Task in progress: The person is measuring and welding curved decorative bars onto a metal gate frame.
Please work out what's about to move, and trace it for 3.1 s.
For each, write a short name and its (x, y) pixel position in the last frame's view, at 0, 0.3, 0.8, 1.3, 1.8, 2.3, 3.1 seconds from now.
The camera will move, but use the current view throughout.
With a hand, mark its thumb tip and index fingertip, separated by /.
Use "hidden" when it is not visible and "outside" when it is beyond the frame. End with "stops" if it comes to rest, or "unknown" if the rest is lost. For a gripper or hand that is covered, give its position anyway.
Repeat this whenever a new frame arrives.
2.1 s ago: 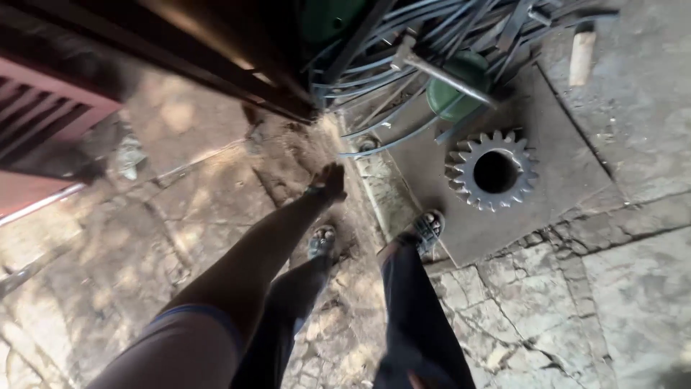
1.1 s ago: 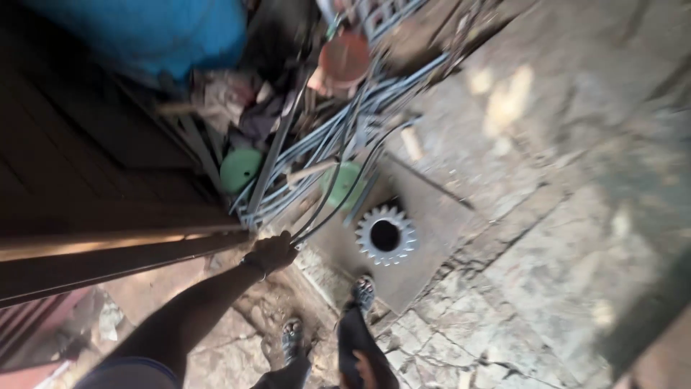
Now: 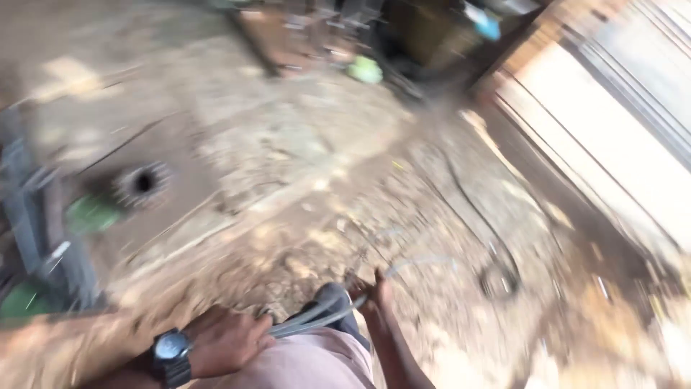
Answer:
curved steel bar: (351, 304) (310, 372) outside outside outside outside outside
curved steel bar: (353, 307) (309, 377) outside outside outside outside outside
left hand: (272, 332)/(260, 323) (224, 304)/(230, 296) (324, 278)/(334, 270) (415, 317)/(430, 308) (602, 330)/(647, 327) (627, 230)/(634, 228) (655, 187)/(653, 187)
right hand: (381, 262)/(351, 270) outside outside outside (627, 361)/(628, 380) (630, 283)/(643, 299) outside

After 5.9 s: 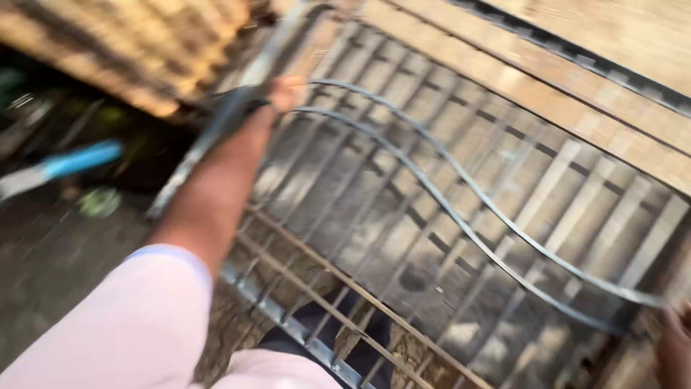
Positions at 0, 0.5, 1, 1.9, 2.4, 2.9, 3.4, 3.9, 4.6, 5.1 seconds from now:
curved steel bar: (443, 203) (435, 188) (435, 188) (503, 197) (503, 197) (503, 197) (503, 197) (489, 216) (484, 223) (489, 226)
curved steel bar: (464, 176) (448, 154) (451, 161) (522, 191) stops
left hand: (290, 89)/(302, 83) (302, 83)/(306, 82) (296, 81)/(303, 77) (422, 255)/(429, 244) outside outside outside (601, 346)/(610, 336) (598, 339)/(600, 336) (603, 345)/(604, 342)

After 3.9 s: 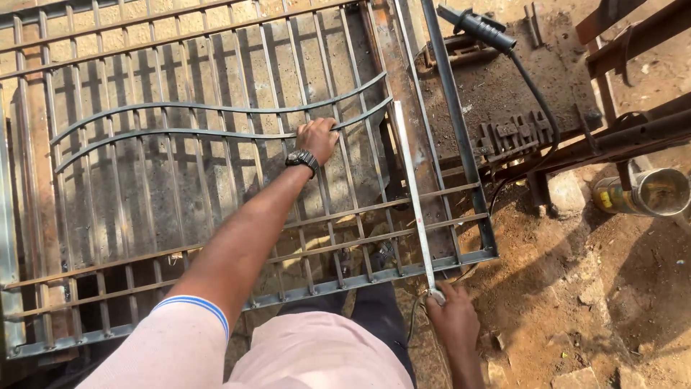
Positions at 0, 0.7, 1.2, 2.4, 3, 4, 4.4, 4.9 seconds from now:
curved steel bar: (229, 134) (232, 141) (232, 139) (265, 116) (265, 116) (267, 116) (259, 116) (247, 116)
tape measure: (437, 296) (440, 293) (441, 292) (322, 264) (88, 378) (37, 385) stops
left hand: (337, 133)/(335, 123) (335, 132)/(334, 129) (337, 132)/(335, 129) (167, 252)/(147, 233) outside/(3, 150) (93, 162)/(80, 163) (95, 160)/(77, 165) (97, 158)/(75, 166)
right hand: (433, 301)/(440, 284) (433, 295)/(441, 280) (435, 296)/(443, 281) (320, 272)/(321, 256) (78, 387)/(93, 365) (27, 388)/(46, 371) stops

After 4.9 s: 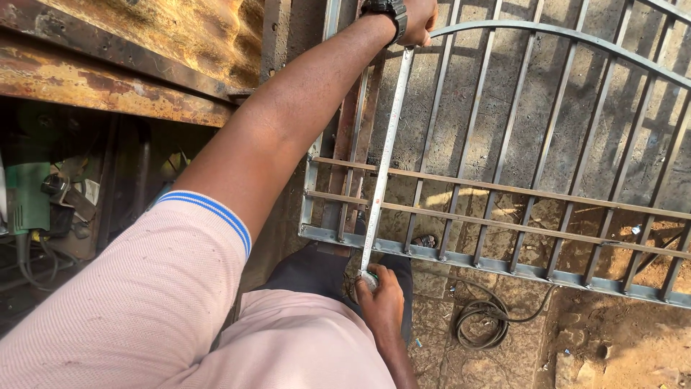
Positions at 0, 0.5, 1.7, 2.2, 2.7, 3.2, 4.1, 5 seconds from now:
curved steel bar: (669, 77) (674, 77) (683, 95) (650, 77) (563, 85) outside stops
curved steel bar: (678, 13) (678, 13) (678, 13) (678, 13) (678, 13) (678, 13) (678, 13) outside
tape measure: (368, 280) (369, 280) (483, 349) outside outside outside outside outside
left hand: (430, 39)/(409, 40) (436, 40)/(419, 40) (438, 60)/(439, 44) (451, 33)/(447, 24) (432, 47)/(423, 20) outside outside outside
right hand: (361, 280)/(370, 269) (361, 279)/(370, 268) (473, 343)/(486, 336) outside outside outside outside outside

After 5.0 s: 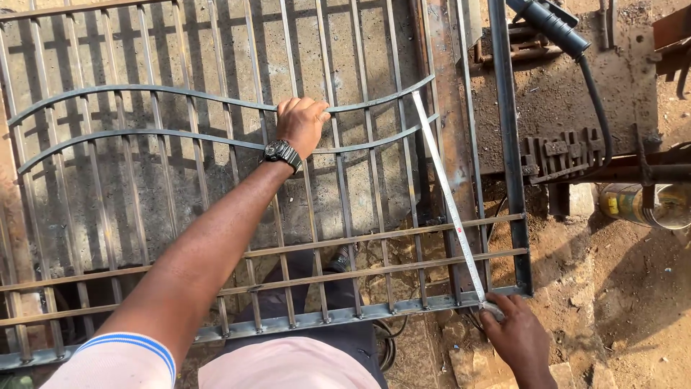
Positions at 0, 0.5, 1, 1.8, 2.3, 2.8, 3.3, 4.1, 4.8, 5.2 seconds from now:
curved steel bar: (229, 100) (218, 102) (210, 88) (194, 102) (184, 99) (187, 99) (190, 99) (199, 90) (190, 86) (194, 85)
tape measure: (491, 311) (490, 306) (377, 276) (109, 352) (116, 339) (129, 335) (130, 333) (364, 370) (500, 300) (499, 292)
left hand: (329, 116)/(326, 109) (323, 116)/(321, 109) (136, 137)/(122, 117) outside/(1, 112) (1, 123)/(2, 116) outside/(5, 121) (0, 124)/(2, 125) (30, 104)/outside (315, 103)/(314, 94) (314, 98)/(313, 95)
right hand: (484, 314)/(491, 297) (483, 313)/(490, 296) (358, 283)/(357, 270) (96, 356)/(113, 337) (103, 343)/(123, 323) (116, 340)/(135, 322) (120, 338)/(136, 319) (354, 367)/(367, 352) (495, 303)/(497, 284) (495, 296)/(496, 278)

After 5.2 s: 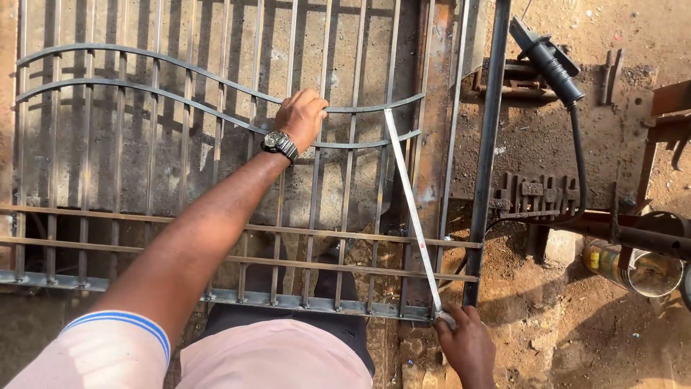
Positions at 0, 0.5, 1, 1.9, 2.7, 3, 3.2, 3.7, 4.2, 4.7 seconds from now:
curved steel bar: (223, 80) (223, 79) (224, 76) (224, 75) (187, 73) (187, 73) (187, 73) (167, 59) (168, 66) (174, 71)
tape measure: (446, 320) (443, 320) (443, 321) (445, 319) (376, 289) (350, 278) (221, 273) (70, 274) (60, 275) (67, 274)
left hand: (324, 112)/(324, 109) (327, 111)/(326, 107) (327, 111)/(326, 106) (328, 109)/(327, 106) (300, 106)/(307, 96) (186, 98)/(183, 75) (38, 73)/(26, 53) outside (2, 48)/(4, 46) (5, 46)/(4, 37)

